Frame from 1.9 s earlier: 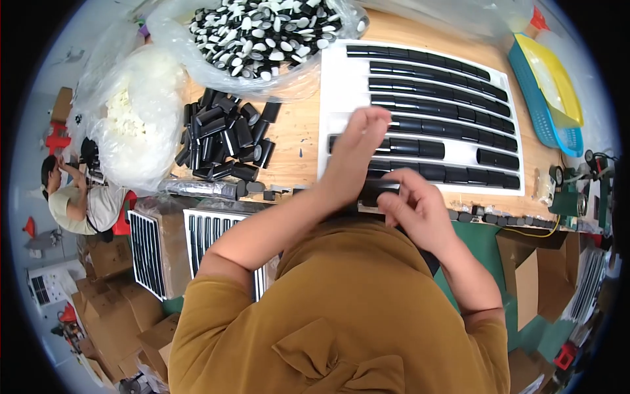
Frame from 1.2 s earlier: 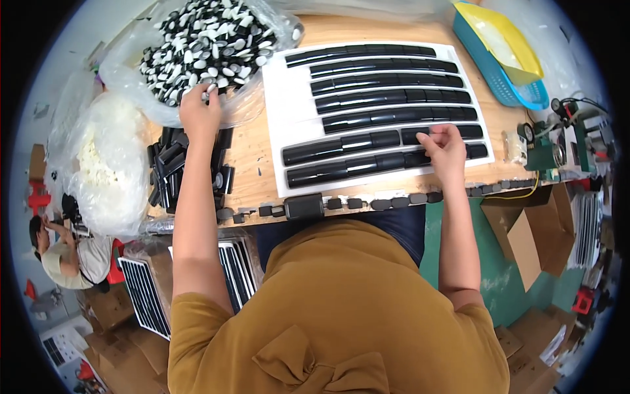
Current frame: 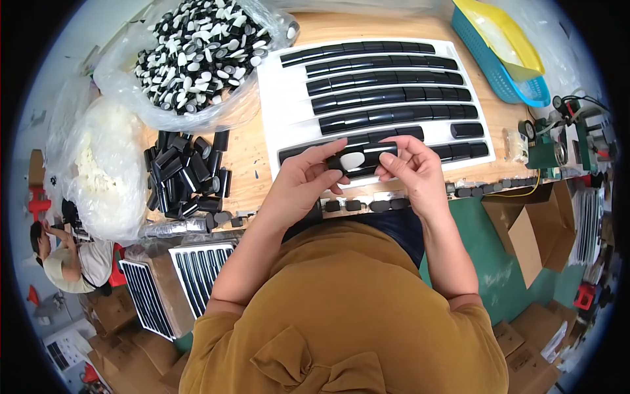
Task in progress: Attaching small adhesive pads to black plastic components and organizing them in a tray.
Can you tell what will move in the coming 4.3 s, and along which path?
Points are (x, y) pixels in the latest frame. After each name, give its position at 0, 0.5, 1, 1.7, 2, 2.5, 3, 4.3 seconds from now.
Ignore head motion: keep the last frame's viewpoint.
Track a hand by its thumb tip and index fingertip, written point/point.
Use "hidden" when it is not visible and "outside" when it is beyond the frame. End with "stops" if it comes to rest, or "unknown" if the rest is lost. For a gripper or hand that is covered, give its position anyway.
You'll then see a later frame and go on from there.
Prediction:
black plastic tube: (379, 154) (363, 171) (359, 179) (335, 205) (388, 144) (448, 132) (435, 132) (435, 132)
black plastic tube: (461, 130) (461, 130) (461, 130) (461, 130) (461, 130) (461, 130) (462, 130) (392, 154)
black plug with white pad: (345, 162) (342, 172) (339, 178) hidden hidden hidden hidden hidden
black plug with white pad: hidden hidden hidden hidden hidden (216, 79) (281, 113) (356, 158)
left hand: (338, 173)/(345, 146) (342, 184)/(344, 162) (339, 184)/(344, 164) (302, 134)/(339, 129) (233, 96)/(234, 88) (218, 81)/(210, 74) (276, 115)/(274, 105) (344, 169)/(345, 150)
right hand: (387, 154)/(384, 143) (373, 172)/(369, 159) (368, 182)/(363, 166) (343, 208)/(336, 194) (395, 156)/(394, 141) (452, 133)/(460, 129) (457, 134)/(466, 128) (396, 159)/(394, 142)

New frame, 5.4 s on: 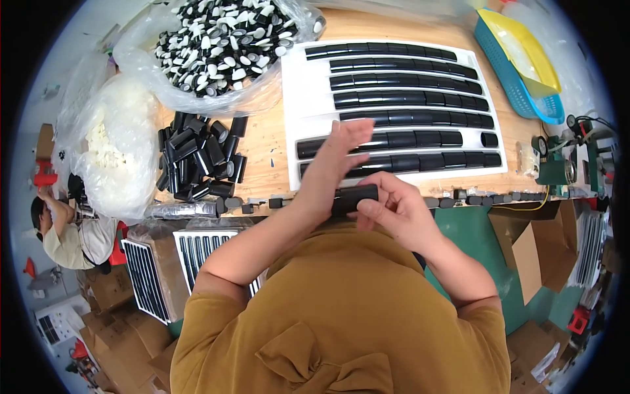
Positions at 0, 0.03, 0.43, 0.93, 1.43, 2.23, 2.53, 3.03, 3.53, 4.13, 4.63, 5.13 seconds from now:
black plastic tube: (356, 198) (356, 200) (358, 205) (447, 132) (475, 138) stops
black plastic tube: (489, 140) (489, 140) (489, 140) (489, 140) (489, 140) hidden hidden (489, 138) (500, 137) (391, 164) (384, 169) (343, 201)
black plug with white pad: hidden hidden hidden hidden (243, 60) (316, 116) (317, 124) (325, 131) (344, 137) (366, 164) (360, 170) hidden
left hand: (327, 117)/(363, 121) (326, 118)/(366, 123) (333, 128)/(369, 126) (246, 75)/(254, 65) (248, 67)/(245, 63) (303, 109)/(313, 105) (302, 116)/(312, 112) (313, 128)/(317, 120) (339, 149)/(344, 125) (364, 175)/(367, 154) (359, 180)/(365, 160) (305, 117)/(360, 121)
right hand: (368, 196)/(362, 183) (365, 202)/(359, 190) (360, 210)/(356, 198) (451, 142)/(454, 131) (481, 136)/(486, 139) (473, 131)/(480, 132) (471, 127)/(480, 127) (489, 141)/(499, 139) (495, 136)/(501, 131) (397, 169)/(396, 152) (391, 175)/(387, 158) (355, 207)/(348, 197)

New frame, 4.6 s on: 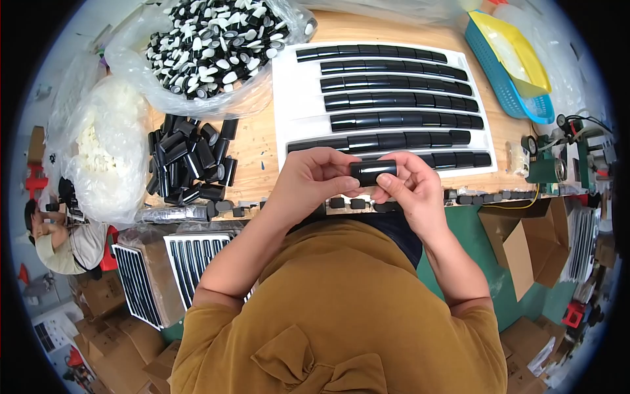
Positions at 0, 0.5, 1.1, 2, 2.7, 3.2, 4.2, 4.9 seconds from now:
black plastic tube: (375, 172) (338, 204) (422, 141) (480, 139) stops
black plastic tube: (343, 122) (343, 122) (343, 122) (343, 122) (344, 122) (354, 114) (331, 172) (326, 182)
black plug with white pad: hidden hidden hidden (248, 87) (280, 136) (295, 140) (312, 175) (307, 184)
left hand: (351, 182)/(356, 162) (296, 121)/(351, 124) (242, 76)/(243, 72) (240, 88)/(238, 87) (273, 144)/(273, 131) (290, 151)/(289, 137) (312, 182)/(317, 163) (312, 189)/(318, 169)
right hand: (382, 177)/(379, 161) (346, 210)/(339, 199) (424, 150)/(423, 137) (485, 145)/(493, 139) (352, 129)/(349, 111) (360, 121)/(356, 95) (345, 182)/(336, 162) (342, 187)/(334, 167)

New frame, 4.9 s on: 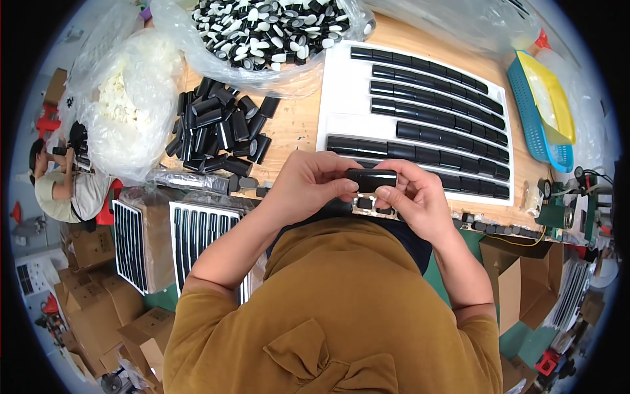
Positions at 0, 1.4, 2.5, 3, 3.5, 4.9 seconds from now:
black plastic tube: (373, 180) (343, 122) stops
black plastic tube: (408, 131) hidden (412, 120) (394, 122) (384, 134) (388, 116)
black plug with white pad: hidden hidden (339, 85) (357, 120) (360, 134) hidden
left hand: (353, 185)/(362, 167) (261, 96)/(273, 93) (329, 82)/(326, 80) (344, 120)/(350, 109) (359, 140)/(360, 127) (306, 63)/(295, 60)
right hand: (381, 189)/(377, 169) (354, 130)/(359, 120) (407, 128)/(408, 118) (394, 133)/(391, 121) (387, 149)/(383, 134) (393, 124)/(402, 115)

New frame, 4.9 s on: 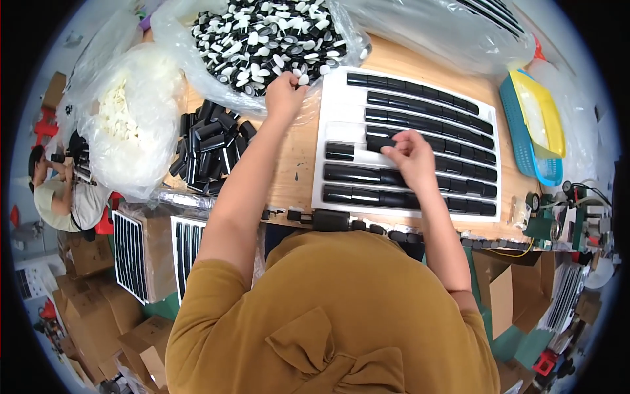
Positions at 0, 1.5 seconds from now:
black plastic tube: (381, 145) (370, 153)
black plug with white pad: (300, 81) (350, 142)
left hand: (303, 87)/(292, 84) (353, 149)/(352, 138)
right hand: (385, 150)/(394, 141) (419, 166)/(426, 152)

